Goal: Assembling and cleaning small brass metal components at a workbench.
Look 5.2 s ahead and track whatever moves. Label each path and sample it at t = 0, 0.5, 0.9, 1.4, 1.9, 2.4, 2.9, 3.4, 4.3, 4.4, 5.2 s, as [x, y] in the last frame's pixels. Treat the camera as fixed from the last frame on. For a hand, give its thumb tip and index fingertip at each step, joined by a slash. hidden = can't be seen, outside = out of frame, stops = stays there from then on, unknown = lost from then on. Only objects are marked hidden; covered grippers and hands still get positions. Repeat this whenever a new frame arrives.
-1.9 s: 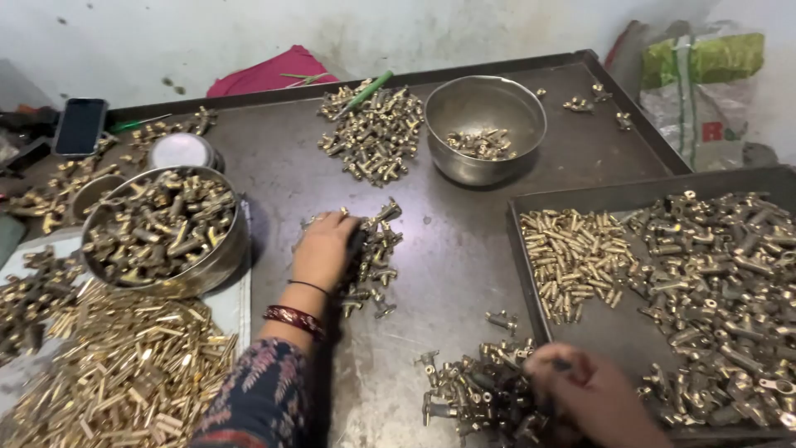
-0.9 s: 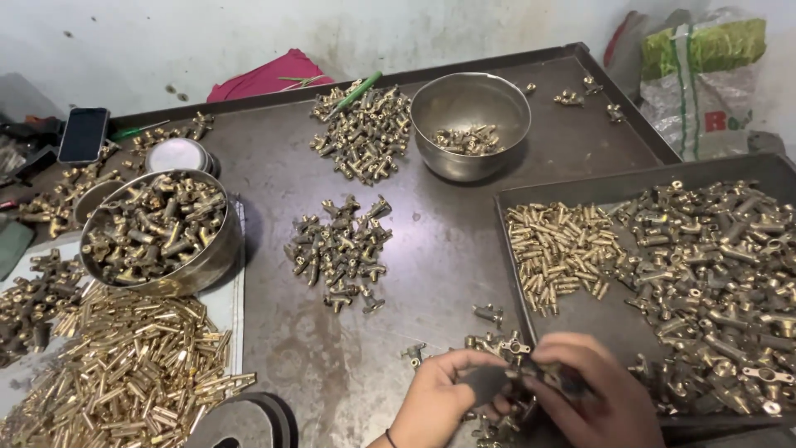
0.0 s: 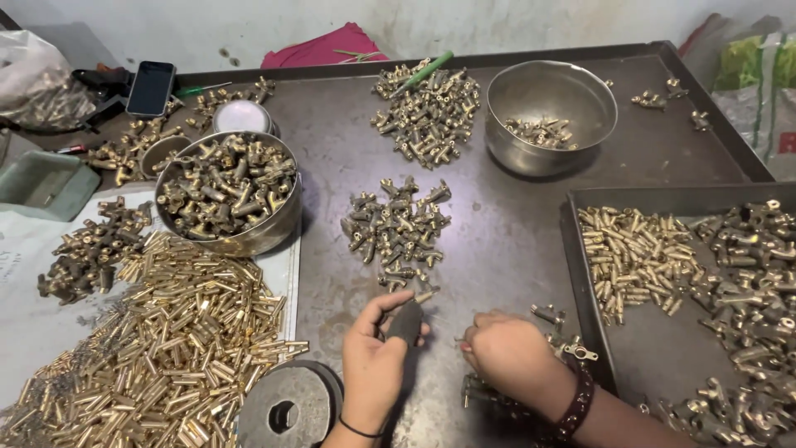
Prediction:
dark grey grip pad: [405, 324] [477, 349] [429, 252] [567, 350] [562, 359] [530, 381] [438, 311] [472, 359] [471, 249] [551, 319] [514, 387]
red and blue patterned cloth: [563, 382] [535, 365] [618, 347] [622, 312] [608, 383] [608, 409] [605, 355] [541, 334] [666, 309] [629, 305] [589, 412]
small brass pin: hidden hidden hidden hidden [571, 338] [518, 313] [462, 287] [491, 337] hidden hidden hidden
brass valve fitting: hidden hidden hidden hidden hidden hidden [566, 343] [506, 340] hidden hidden hidden
left hand: [407, 333]/[412, 296] [478, 346]/[483, 328] [414, 261]/[428, 242] [542, 356]/[578, 325] [555, 364]/[582, 330] [544, 375]/[552, 379] [442, 313]/[451, 285] [473, 362]/[483, 337] [458, 260]/[484, 230] [535, 320]/[563, 294] [520, 382]/[535, 379]
right hand: [466, 357]/[473, 347] [504, 362]/[514, 346] [585, 337]/[584, 334] [611, 324]/[625, 324] [592, 339]/[578, 341] [580, 388]/[584, 364] [575, 341]/[559, 317] [510, 343]/[502, 340] [635, 312]/[641, 309] [617, 319]/[639, 325] [547, 399]/[553, 376]

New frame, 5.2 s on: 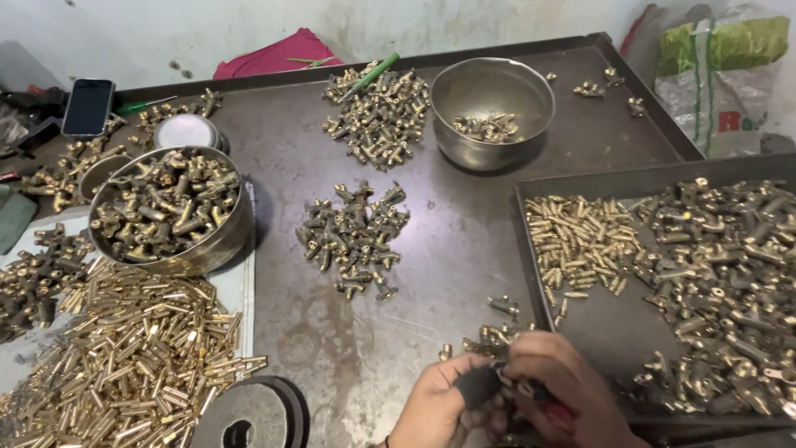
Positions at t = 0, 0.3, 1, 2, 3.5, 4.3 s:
dark grey grip pad: [478, 385] [459, 372] [460, 355] hidden [440, 340] [374, 308]
red and blue patterned cloth: [547, 403] [563, 325] [527, 328] [646, 287] [585, 347] hidden
small brass pin: [498, 366] [491, 349] hidden hidden hidden hidden
small brass pin: hidden hidden hidden hidden [466, 322] [399, 285]
left hand: [484, 378]/[498, 373] [467, 385]/[479, 354] [461, 358]/[470, 333] [369, 222]/[377, 214] [450, 334]/[455, 320] [381, 311]/[387, 287]
right hand: [508, 393]/[511, 370] [524, 330]/[531, 331] [503, 342]/[513, 336] [616, 281]/[614, 284] [582, 315]/[574, 313] [467, 345]/[452, 343]

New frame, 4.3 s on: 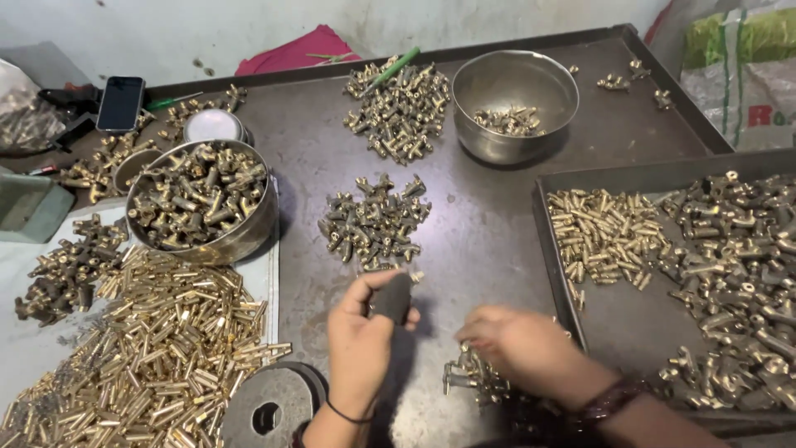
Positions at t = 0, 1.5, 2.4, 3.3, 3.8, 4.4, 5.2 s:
dark grey grip pad: [392, 299] [471, 312] [527, 338] [469, 346] [409, 336] [430, 355] [450, 259]
red and blue patterned cloth: hidden [551, 326] [599, 326] [568, 340] [542, 350] [506, 364] [584, 323]
small brass pin: hidden hidden [565, 295] [498, 318] [426, 313] hidden hidden
brass valve fitting: hidden hidden hidden hidden [449, 357] [466, 348] hidden
left hand: [399, 302]/[404, 278] [451, 318]/[470, 278] [512, 350]/[531, 305] [466, 357]/[485, 322] [404, 344]/[414, 308] [439, 349]/[444, 341] [438, 267]/[448, 231]
right hand: [483, 338]/[468, 336] [515, 331]/[518, 324] [573, 304]/[574, 299] [558, 316]/[555, 317] [460, 373]/[460, 355] [483, 363]/[481, 338] [588, 328]/[576, 313]

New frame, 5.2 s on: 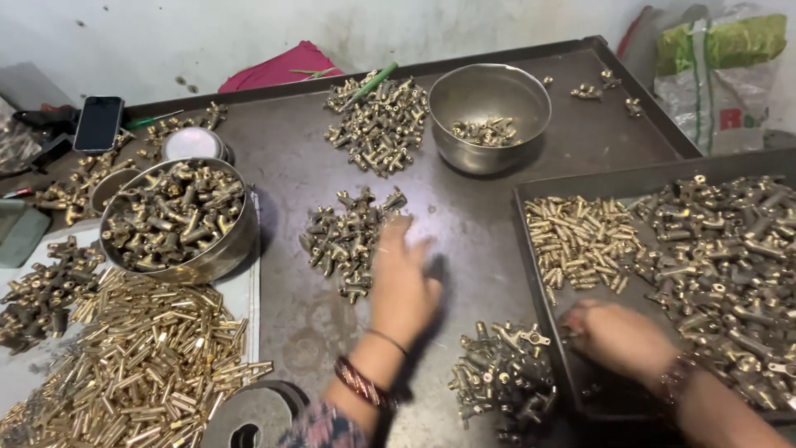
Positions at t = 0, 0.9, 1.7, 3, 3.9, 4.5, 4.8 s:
dark grey grip pad: [435, 269] [485, 374] [426, 340] [466, 364] [494, 333] [460, 336] [470, 361]
red and blue patterned cloth: [571, 329] [546, 388] hidden [534, 374] [581, 287] [535, 419] [573, 365]
left hand: [424, 277]/[432, 242] [492, 364]/[500, 369] [427, 347]/[440, 316] [456, 358]/[463, 322] [478, 345]/[499, 304] [468, 334]/[476, 309] [467, 373]/[489, 324]
right hand: [575, 333]/[563, 319] [518, 370]/[515, 348] [487, 386]/[496, 376] [511, 346]/[507, 342] [570, 301]/[576, 289] [523, 417]/[510, 388] [548, 362]/[550, 348]

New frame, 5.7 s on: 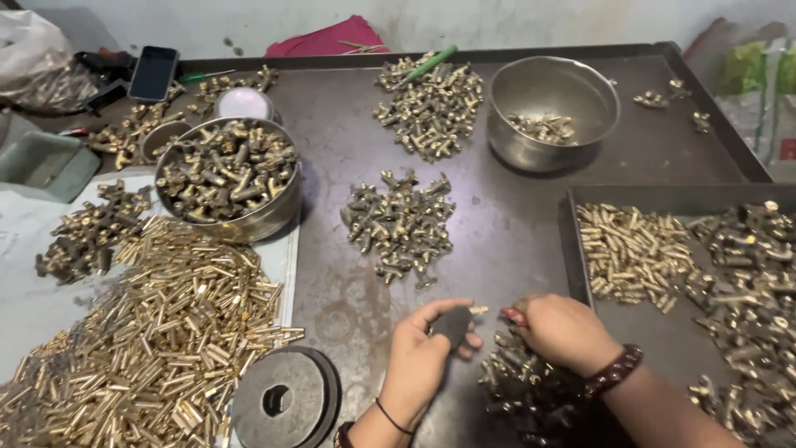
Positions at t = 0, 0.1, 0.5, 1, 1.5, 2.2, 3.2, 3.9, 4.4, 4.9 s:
dark grey grip pad: [451, 326] [455, 340] [491, 355] [516, 348] [540, 340] [522, 374] [464, 338] [451, 288] [513, 328] [535, 355]
red and blue patterned cloth: [515, 317] [535, 315] [550, 338] [654, 312] [607, 315] [599, 411] [530, 335] [607, 318] [592, 308] [592, 373]
left hand: [452, 335]/[471, 304] [453, 353]/[471, 319] [473, 369]/[494, 331] [400, 250]/[405, 223] [527, 349]/[553, 319] [534, 358]/[544, 359] [463, 338]/[472, 314] [434, 293]/[452, 265] [497, 338]/[517, 299] [534, 357]/[556, 322]
right hand: [520, 324]/[520, 321] [528, 325]/[526, 304] [520, 339]/[527, 343] [626, 296]/[622, 300] [599, 328]/[606, 319] [570, 383]/[576, 360] [515, 343]/[518, 323] [573, 310]/[574, 298] [593, 321]/[598, 309] [589, 341]/[577, 335]

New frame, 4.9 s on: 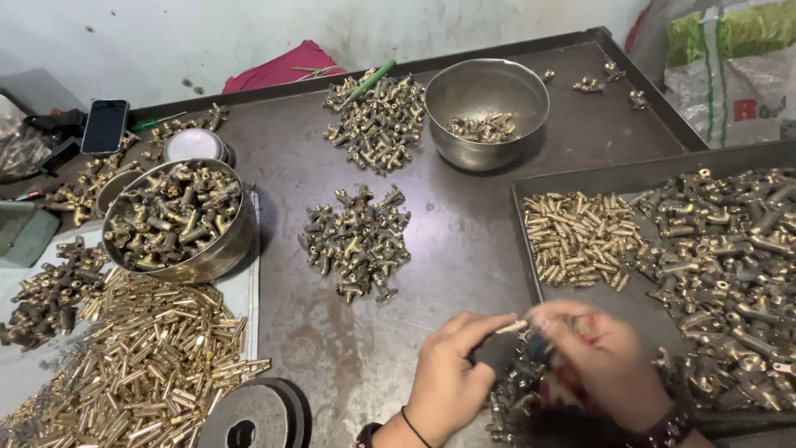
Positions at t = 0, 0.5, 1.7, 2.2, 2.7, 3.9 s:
dark grey grip pad: [495, 351] [486, 374] [443, 362] [464, 363] hidden [476, 358]
red and blue patterned cloth: [560, 361] [550, 382] [513, 356] [527, 370] [597, 365] [589, 341]
left hand: [495, 353]/[510, 316] [491, 370]/[499, 357] [442, 365]/[451, 336] [441, 368]/[469, 326] [353, 242]/[351, 209] [486, 349]/[506, 341]
right hand: [553, 329]/[542, 325] [532, 364]/[525, 352] [489, 336]/[487, 338] [504, 346]/[498, 339] [573, 354]/[568, 351] [559, 340]/[563, 311]

